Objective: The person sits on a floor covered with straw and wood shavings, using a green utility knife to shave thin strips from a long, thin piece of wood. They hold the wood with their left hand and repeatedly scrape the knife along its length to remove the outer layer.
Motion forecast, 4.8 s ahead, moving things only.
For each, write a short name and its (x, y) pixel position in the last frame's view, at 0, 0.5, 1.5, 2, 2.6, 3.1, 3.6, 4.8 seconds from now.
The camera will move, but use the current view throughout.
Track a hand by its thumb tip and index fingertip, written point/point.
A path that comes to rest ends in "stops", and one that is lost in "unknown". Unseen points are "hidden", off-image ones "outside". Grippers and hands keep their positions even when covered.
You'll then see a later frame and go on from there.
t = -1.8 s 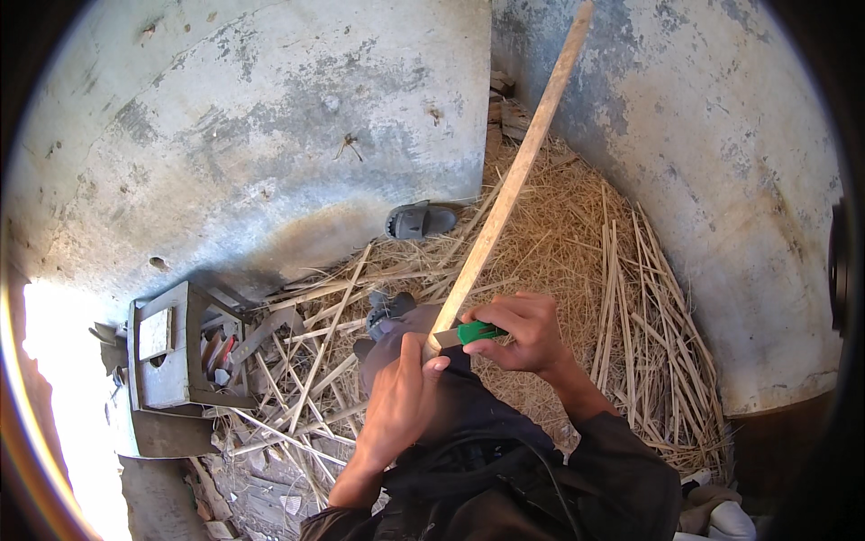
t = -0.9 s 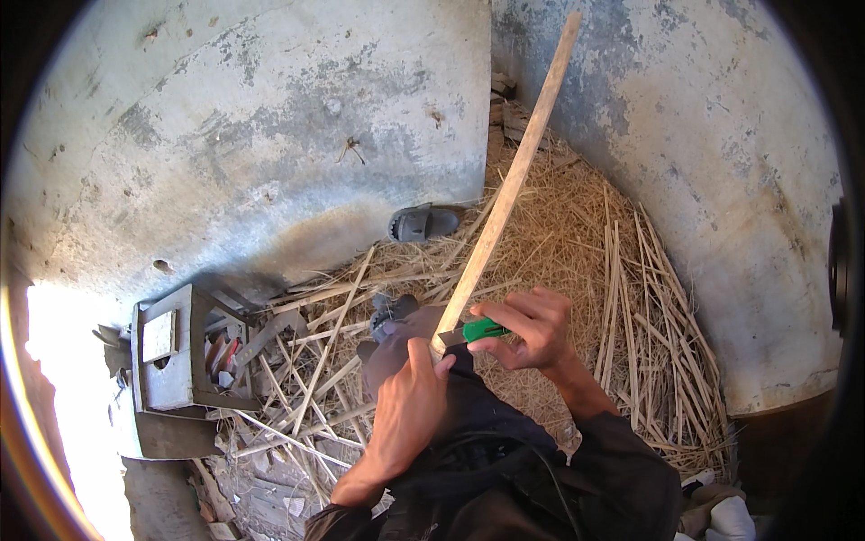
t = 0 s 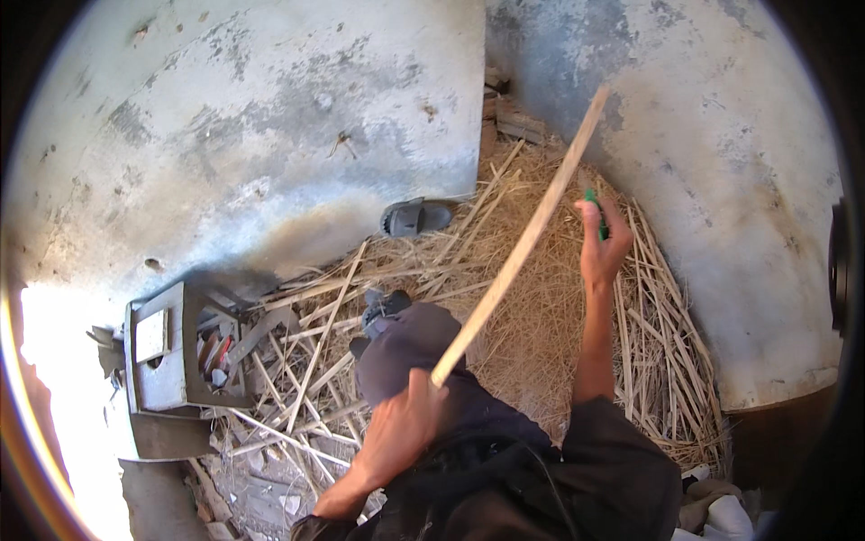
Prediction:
long thin wooden strip: (516, 260) (468, 188) (482, 186) (498, 193) (511, 202) (513, 249) (486, 273) (460, 314)
green utility knife: (595, 211) (478, 311) (460, 315) (458, 333) (472, 333) (568, 236) (554, 242) hidden
left hand: (438, 387)/(419, 386) (408, 341)/(410, 340) (404, 339)/(429, 346) (416, 349)/(417, 349) (429, 354)/(420, 355) (433, 369)/(426, 372) (424, 376)/(410, 380) (397, 412)/(388, 419)
right hand: (581, 208)/(578, 204) (465, 325)/(471, 300) (445, 334)/(458, 305) (443, 351)/(454, 321) (454, 356)/(482, 324) (543, 251)/(553, 258) (540, 246)/(555, 252) (599, 151)/(586, 170)

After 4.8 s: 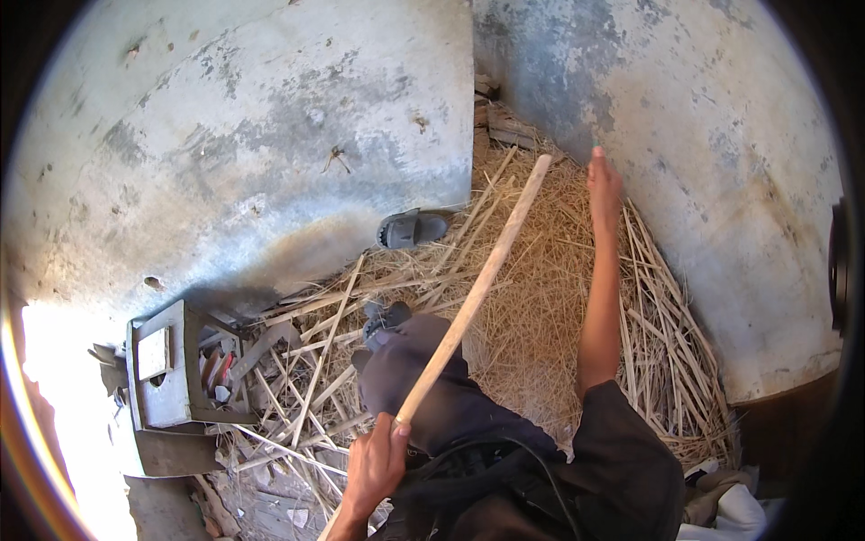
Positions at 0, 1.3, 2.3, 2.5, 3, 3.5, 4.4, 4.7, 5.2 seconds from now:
long thin wooden strip: (459, 325) (482, 221) (475, 226) (476, 226) (485, 291) (471, 288) (423, 328) (409, 333) (439, 341)
green utility knife: hidden (460, 334) (459, 328) (459, 328) (556, 226) (544, 214) (583, 200) (532, 225) (524, 263)
left hand: (401, 424)/(393, 432) (412, 363)/(413, 378) (409, 363)/(420, 378) (410, 365)/(419, 378) (425, 399)/(422, 411) (413, 399)/(410, 417) (396, 407)/(383, 410) (393, 387)/(369, 384) (408, 383)/(391, 374)
right hand: (590, 154)/(578, 174) (449, 351)/(457, 320) (450, 344)/(463, 312) (450, 344)/(464, 312) (541, 223)/(545, 217) (534, 212)/(541, 206) (586, 181)/(566, 188) (512, 229)/(513, 207) (487, 285)/(494, 264)

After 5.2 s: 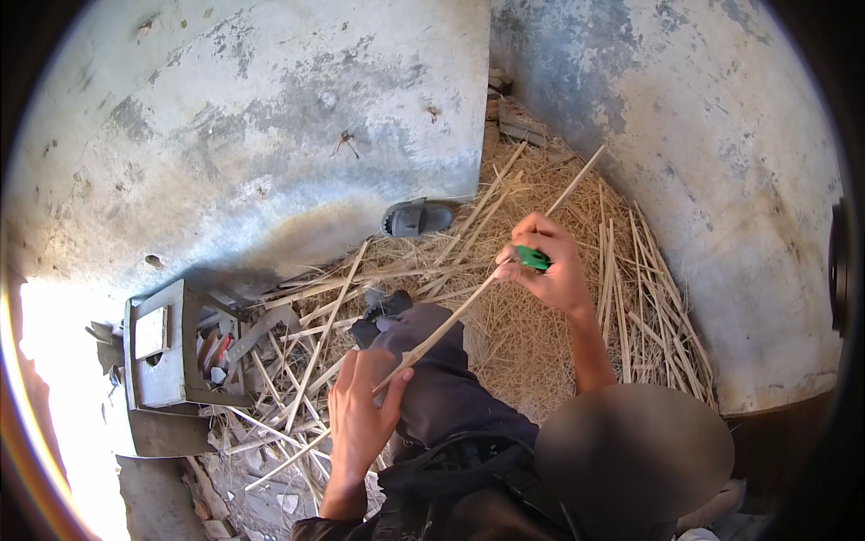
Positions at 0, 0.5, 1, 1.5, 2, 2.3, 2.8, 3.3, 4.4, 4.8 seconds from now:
long thin wooden strip: (441, 331) (435, 300) (460, 262) (400, 314) (281, 193) (357, 132) (302, 143) (465, 203) stops
green utility knife: (530, 257) (544, 264) (471, 317) (528, 279) (479, 271) (471, 252) (504, 250) (523, 274) (455, 332) (458, 331)
left hand: (407, 372)/(390, 362) (408, 362)/(392, 347) (420, 357)/(397, 338) (378, 335)/(376, 318) (363, 263)/(355, 242) (361, 238)/(315, 183) (326, 174)/(331, 178) (398, 317)/(401, 325) (428, 358)/(414, 342) (433, 361)/(414, 338)
right hand: (492, 277)/(500, 256) (513, 278)/(508, 253) (458, 333)/(454, 305) (497, 277)/(503, 243) (459, 269)/(461, 261) (440, 243)/(440, 243) (481, 250)/(470, 228) (520, 286)/(500, 269) (446, 345)/(443, 315) (449, 346)/(448, 308)

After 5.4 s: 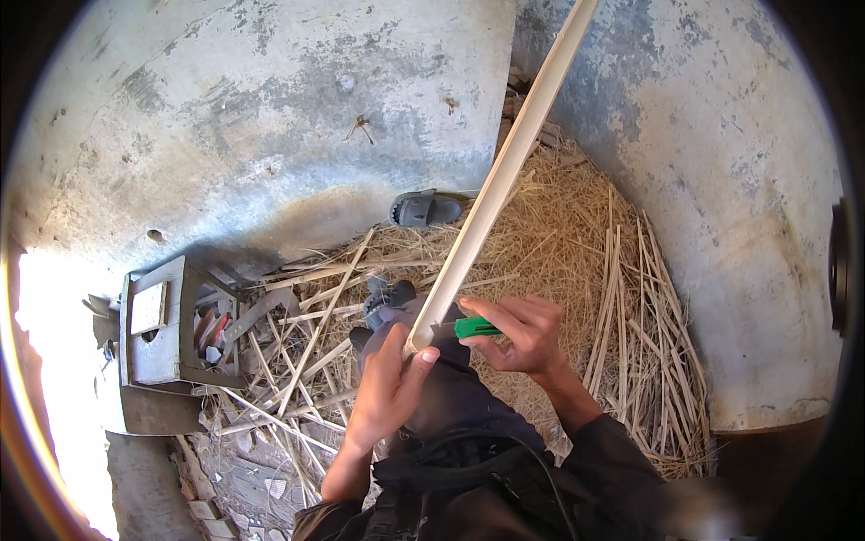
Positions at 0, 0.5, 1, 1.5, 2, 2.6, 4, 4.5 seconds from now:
long thin wooden strip: (491, 199) (532, 301) (492, 216) (462, 195) (494, 199) (493, 206) (493, 230) (494, 272)
green utility knife: (469, 327) (492, 307) (513, 287) (494, 310) (470, 324) (470, 325) (486, 306) (567, 239)
left hand: (432, 349)/(419, 349) (447, 401)/(429, 403) (402, 353)/(412, 380) (399, 344)/(405, 364) (427, 358)/(412, 350) (426, 359)/(411, 355) (421, 379)/(409, 375) (419, 401)/(407, 400)
right hand: (460, 339)/(469, 300) (593, 217)/(589, 207) (502, 294)/(507, 275) (477, 323)/(486, 299) (455, 338)/(469, 312) (457, 338)/(478, 312) (471, 319)/(482, 298) (557, 247)/(552, 237)

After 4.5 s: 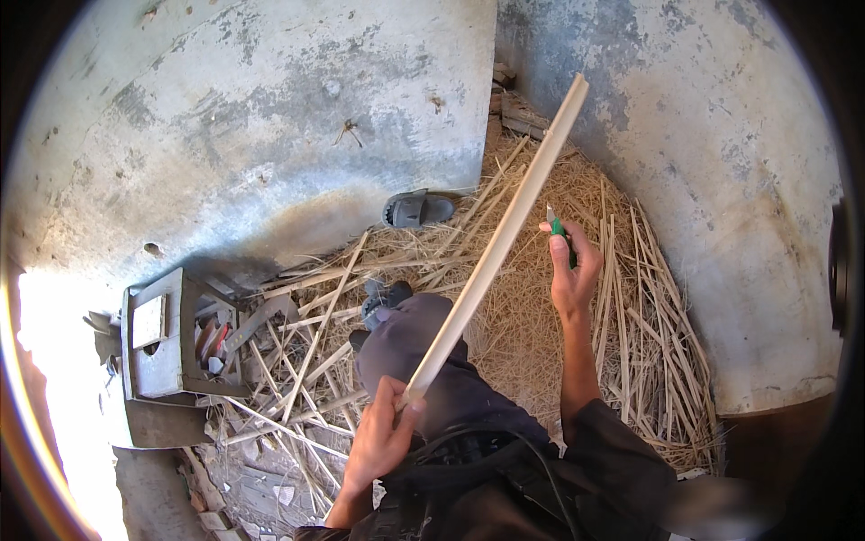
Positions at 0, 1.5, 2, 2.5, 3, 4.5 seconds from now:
long thin wooden strip: (487, 266) (382, 209) (459, 207) (473, 225) (479, 231) (479, 248)
green utility knife: (558, 230) (498, 252) (484, 283) (472, 299) (457, 322) (494, 279)
left hand: (418, 398)/(407, 398) (366, 359)/(372, 381) (404, 358)/(396, 360) (404, 361)/(403, 344) (414, 356)/(416, 332) (411, 363)/(422, 360)
right hand: (548, 238)/(544, 228) (508, 252)/(499, 270) (475, 293)/(473, 264) (463, 311)/(466, 285) (444, 337)/(452, 307) (474, 294)/(491, 274)

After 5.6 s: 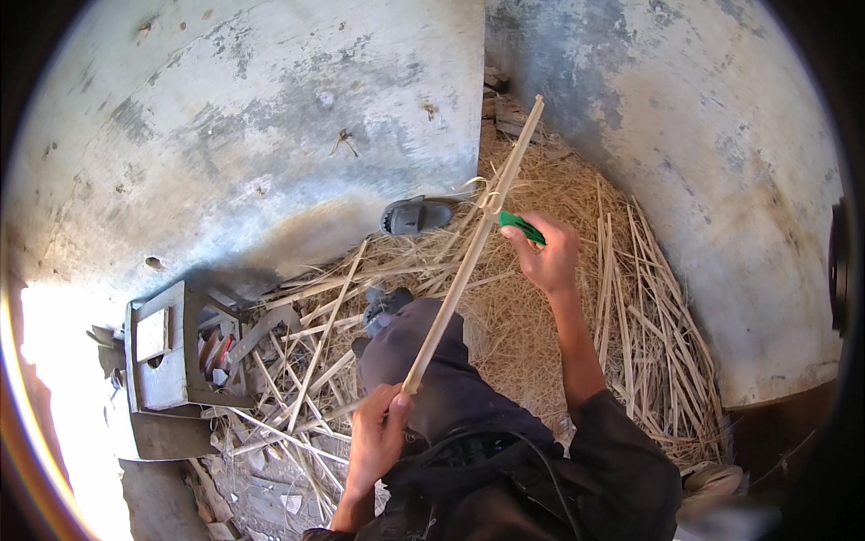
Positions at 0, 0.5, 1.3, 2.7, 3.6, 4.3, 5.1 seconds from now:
long thin wooden strip: (462, 277) (454, 304) (416, 275) (496, 232) (477, 205) (484, 215) (506, 310)
green utility knife: (515, 223) (535, 187) (562, 213) (533, 239) (453, 329) (458, 332) (548, 212)
left hand: (402, 391)/(415, 389) (396, 416)/(410, 415) (378, 400)/(391, 395) (413, 371)/(431, 364) (431, 360)/(399, 337) (432, 359)/(408, 345) (444, 392)/(423, 378)
right hand: (503, 228)/(512, 221) (525, 183)/(529, 185) (555, 195)/(540, 197) (516, 252)/(496, 221) (442, 346)/(440, 305) (446, 345)/(451, 301) (538, 225)/(535, 213)

